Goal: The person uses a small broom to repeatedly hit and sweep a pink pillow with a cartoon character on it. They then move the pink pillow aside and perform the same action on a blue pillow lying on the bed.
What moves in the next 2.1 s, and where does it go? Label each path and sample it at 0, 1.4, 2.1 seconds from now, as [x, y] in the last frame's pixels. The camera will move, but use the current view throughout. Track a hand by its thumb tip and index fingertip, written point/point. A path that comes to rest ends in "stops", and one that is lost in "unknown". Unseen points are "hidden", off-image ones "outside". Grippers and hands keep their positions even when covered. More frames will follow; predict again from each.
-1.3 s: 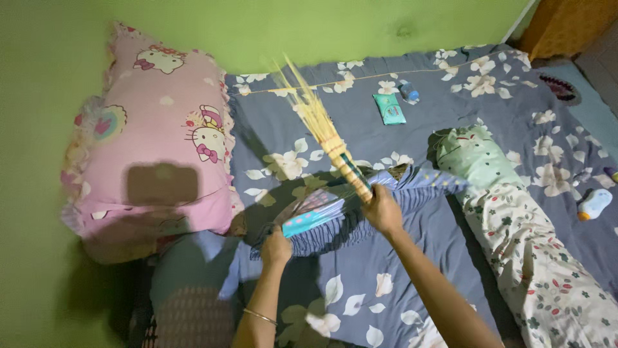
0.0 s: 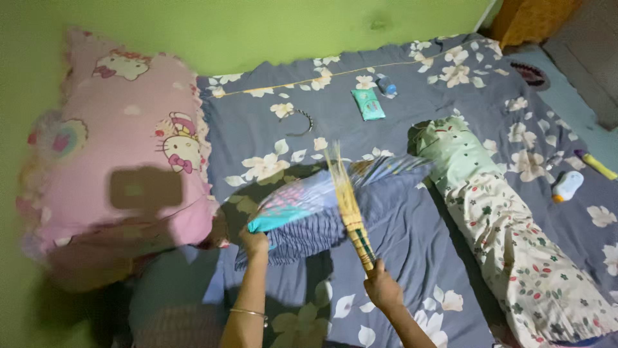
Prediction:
small straw hand broom: [351, 215] [354, 209] [296, 234]
right hand: [368, 276]/[378, 259] [365, 270]/[378, 256] [331, 294]/[336, 269]

